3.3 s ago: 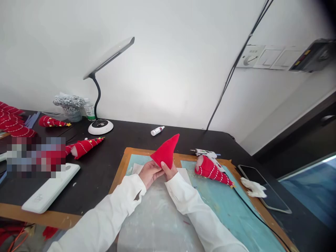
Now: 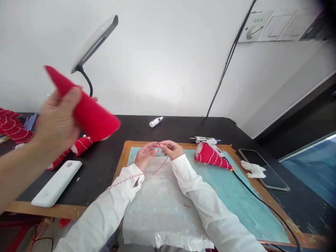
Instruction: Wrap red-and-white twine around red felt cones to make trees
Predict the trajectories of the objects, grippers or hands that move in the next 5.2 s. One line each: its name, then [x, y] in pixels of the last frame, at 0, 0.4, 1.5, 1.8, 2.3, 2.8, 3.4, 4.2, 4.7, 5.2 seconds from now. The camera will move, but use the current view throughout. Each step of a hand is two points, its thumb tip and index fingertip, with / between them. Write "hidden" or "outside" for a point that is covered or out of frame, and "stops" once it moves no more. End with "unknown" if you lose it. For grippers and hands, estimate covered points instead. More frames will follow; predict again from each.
plain red felt cone: [88, 112] hidden hidden hidden hidden hidden hidden hidden outside [305, 237]
red-and-white twine: [141, 175] [136, 175] [135, 177] [140, 176] [146, 174] [147, 174] [146, 181] [145, 182] [146, 182] [150, 183]
twine-wrapped red felt tree: [211, 156] [211, 156] [211, 156] [211, 156] [211, 156] [200, 150] [144, 141] [145, 141] [145, 140] [148, 141]
left hand: [157, 149]/[156, 144] [153, 145]/[153, 147] [154, 148]/[154, 148] [153, 146]/[153, 146] [152, 145]/[153, 147] [147, 142]/[149, 147] [142, 142]/[145, 147] [152, 146]/[151, 141] [159, 151]/[154, 142] [163, 154]/[157, 144]
right hand: [159, 144]/[159, 144] [154, 150]/[154, 150] [159, 145]/[160, 147] [153, 150]/[156, 152] [164, 150]/[163, 143] [202, 158]/[204, 144] [150, 149]/[157, 133] [156, 145]/[154, 143] [156, 148]/[153, 148] [159, 152]/[157, 150]

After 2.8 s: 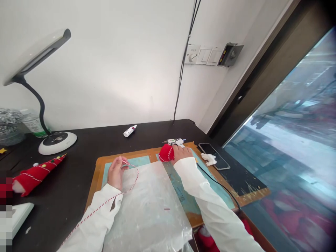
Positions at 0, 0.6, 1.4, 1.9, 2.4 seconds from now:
plain red felt cone: hidden hidden [329, 243] [311, 220] [239, 202]
red-and-white twine: [125, 192] [124, 200] [124, 201] [125, 201] [129, 200]
twine-wrapped red felt tree: [171, 153] [118, 155] [119, 156] [119, 155] [123, 156]
left hand: [121, 157]/[124, 161] [116, 159]/[120, 162] [127, 160]/[126, 154] [135, 163]/[130, 154] [139, 165]/[132, 155]
right hand: [174, 159]/[173, 147] [126, 162]/[132, 144] [132, 157]/[129, 155] [131, 161]/[129, 161] [135, 164]/[133, 163]

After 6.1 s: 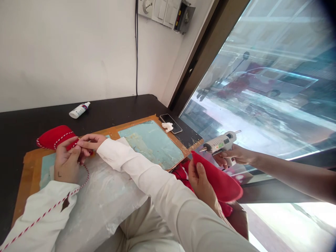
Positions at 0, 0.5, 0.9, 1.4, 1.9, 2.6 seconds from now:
plain red felt cone: [219, 181] [230, 189] [229, 189] [232, 189] [209, 162] [208, 175]

